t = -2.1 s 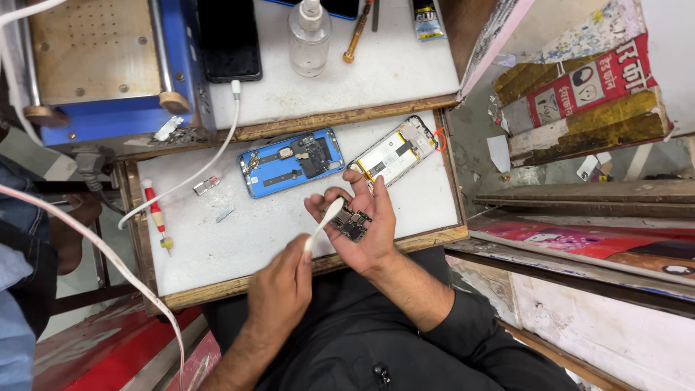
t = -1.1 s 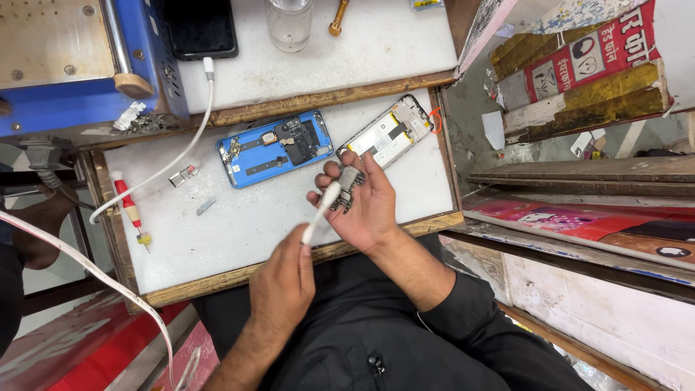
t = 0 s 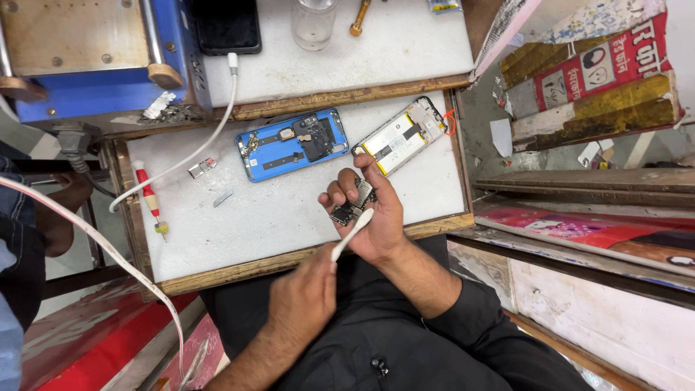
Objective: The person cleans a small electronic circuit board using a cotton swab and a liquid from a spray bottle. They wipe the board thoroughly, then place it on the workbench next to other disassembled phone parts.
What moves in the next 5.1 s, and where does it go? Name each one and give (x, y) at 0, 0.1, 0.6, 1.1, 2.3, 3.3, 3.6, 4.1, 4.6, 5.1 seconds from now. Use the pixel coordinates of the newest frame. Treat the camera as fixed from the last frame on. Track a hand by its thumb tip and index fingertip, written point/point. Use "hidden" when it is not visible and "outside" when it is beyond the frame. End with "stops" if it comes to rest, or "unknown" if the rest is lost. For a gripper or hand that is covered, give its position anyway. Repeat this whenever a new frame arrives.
white toothbrush: (335, 255) (308, 239) (306, 202) (288, 192) (314, 221) (318, 217) (333, 235) (330, 228) (316, 236) (309, 245)
small black circuit board: (354, 202) (356, 202) (336, 202) (319, 196) (361, 191) (368, 189) (368, 187) (365, 199) (363, 198) (384, 195)
left hand: (323, 258)/(320, 236) (314, 251)/(311, 232) (320, 217)/(321, 207) (281, 199)/(301, 214) (319, 227)/(316, 207) (334, 240)/(323, 242) (334, 244)/(322, 246) (319, 258)/(330, 217) (312, 260)/(324, 216) (302, 263)/(318, 226)
right hand: (373, 166)/(359, 166) (377, 165)/(363, 165) (362, 169)/(333, 163) (334, 192)/(330, 194) (383, 155)/(354, 143) (394, 166)/(381, 142) (395, 164)/(383, 141) (395, 170)/(373, 148) (386, 168)/(367, 149) (414, 160)/(395, 140)

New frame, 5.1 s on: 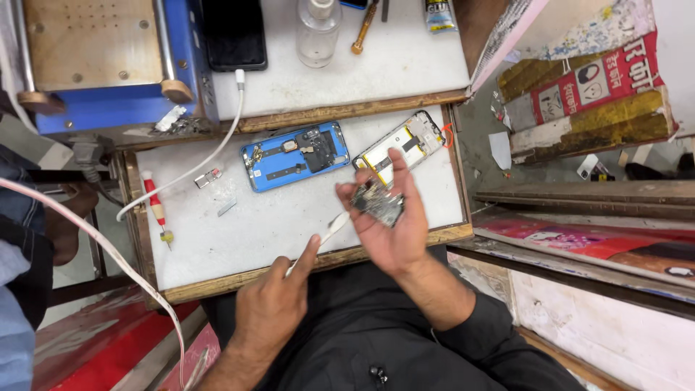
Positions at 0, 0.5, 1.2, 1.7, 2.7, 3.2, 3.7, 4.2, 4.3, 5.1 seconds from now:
white toothbrush: (306, 253) (269, 213) (293, 199) (279, 261) (300, 244) (298, 249) (298, 271) (297, 277) (299, 266) (306, 253)
small black circuit board: (379, 203) (354, 203) (320, 212) stops
left hand: (299, 271)/(315, 234) (271, 222)/(262, 211) (309, 209)/(313, 213) (280, 272)/(266, 237) (302, 269)/(298, 221) (304, 277)/(298, 228) (302, 290)/(299, 239) (303, 297)/(297, 246) (304, 288)/(297, 239) (312, 280)/(306, 234)
right hand: (407, 169)/(388, 149) (375, 185)/(369, 153) (329, 238)/(316, 204) (328, 244)/(318, 213) (324, 242)/(319, 214) (322, 241)/(321, 199) (322, 240)/(322, 197) (324, 242)/(323, 202) (324, 242)/(324, 202) (324, 241)/(327, 187)

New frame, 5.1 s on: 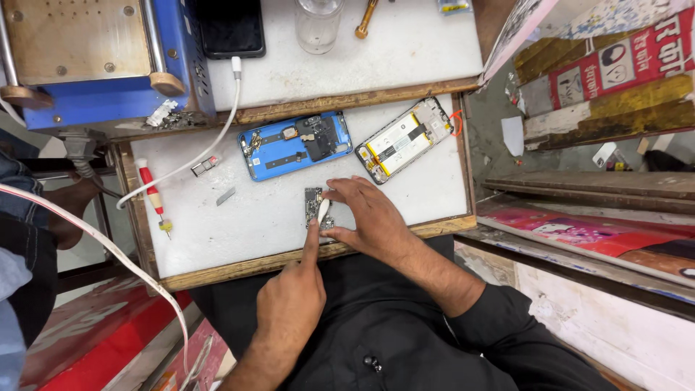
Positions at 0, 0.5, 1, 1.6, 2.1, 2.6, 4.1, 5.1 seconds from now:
white toothbrush: (308, 249) (300, 249) (300, 259) (299, 242) (265, 279) (288, 234) (277, 231) (283, 217)
left hand: (314, 276)/(309, 229) (304, 273)/(301, 225) (304, 278)/(303, 226) (301, 267)/(296, 218) (273, 285)/(261, 268) (266, 254)/(291, 229) (261, 251)/(282, 226) (265, 237)/(285, 214)
right hand: (327, 237)/(331, 183) (326, 237)/(333, 183) (324, 235)/(330, 182) (325, 236)/(329, 190) (322, 237)/(324, 195) (324, 236)/(319, 203) (322, 235)/(325, 193) (321, 235)/(324, 191)

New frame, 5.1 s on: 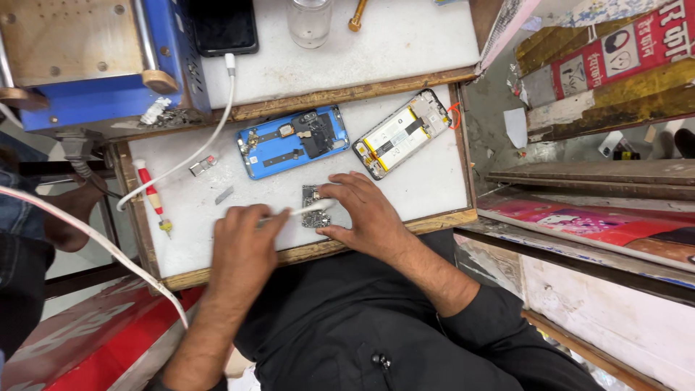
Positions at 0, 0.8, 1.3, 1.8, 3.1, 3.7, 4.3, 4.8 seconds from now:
white toothbrush: (281, 215) (278, 220) (267, 219) (190, 222) (185, 215) stops
small black circuit board: (315, 206) (315, 206) (315, 206) (315, 206) (314, 212) (266, 164) (257, 154) (257, 154)
phone screen frame with battery: (402, 134) (402, 134) (402, 134) (402, 134) (402, 134) (402, 134) (383, 145) (373, 155)
left hand: (265, 236)/(283, 212) (268, 239)/(281, 211) (263, 241)/(273, 216) (210, 226)/(193, 207) (299, 222)/(287, 198) (264, 190)/(246, 167) (307, 205)/(299, 183) (355, 201)/(349, 156)
right hand: (320, 233)/(321, 189) (322, 235)/(320, 186) (320, 235)/(320, 185) (321, 238)/(316, 189) (334, 212)/(328, 181) (433, 150)/(427, 140) (440, 131)/(445, 118) (420, 158)/(437, 137)

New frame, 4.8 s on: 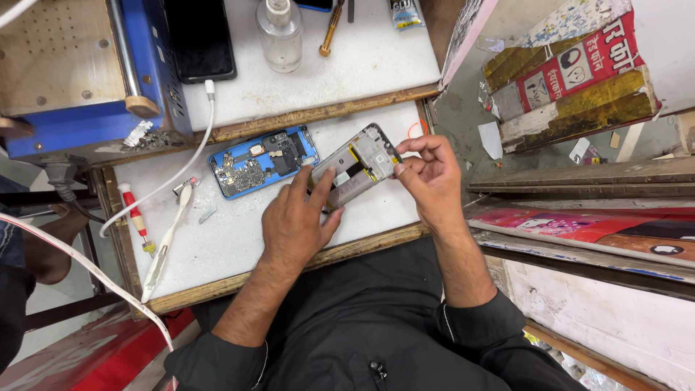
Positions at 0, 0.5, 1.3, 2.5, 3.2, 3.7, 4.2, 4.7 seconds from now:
small black circuit board: (240, 175) (240, 175) (240, 175) (240, 175) (240, 175) (245, 173) (218, 151) (250, 186)
phone screen frame with battery: (354, 167) (130, 62) outside (38, 22) stops
left hand: (340, 213)/(330, 169) (171, 134)/(118, 94) (122, 37)/(54, 2) outside (265, 101)/(256, 44) (244, 189)/(226, 166) (204, 159)/(197, 146) (251, 182)/(246, 169)
right hand: (399, 167)/(413, 147) (371, 169)/(370, 151) (356, 179)/(348, 172) (362, 185)/(353, 180) (358, 183)/(350, 178) (353, 188)/(347, 183) (353, 191)/(345, 186) (345, 191)/(338, 185)

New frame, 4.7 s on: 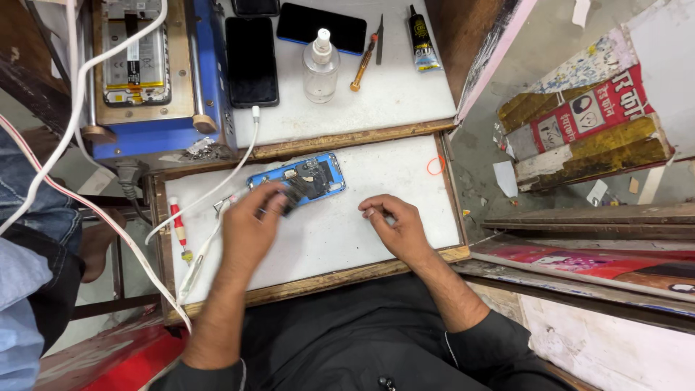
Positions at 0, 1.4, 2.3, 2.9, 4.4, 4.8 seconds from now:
white toothbrush: (202, 253) (221, 237) (311, 255) (225, 227) (198, 240) (198, 240)
small black circuit board: (281, 200) (337, 226) (339, 225) (343, 226) (331, 230) (332, 238)
left hand: (283, 196)/(280, 183) (222, 241)/(213, 227) (317, 265)/(333, 230) (232, 242)/(227, 210) (308, 245)/(316, 239) (314, 251)/(317, 242)
right hand: (368, 209)/(362, 203) (354, 238)/(349, 210) (348, 239)/(351, 208) (352, 240)/(350, 216) (354, 242)/(341, 243) (342, 239)/(332, 210)

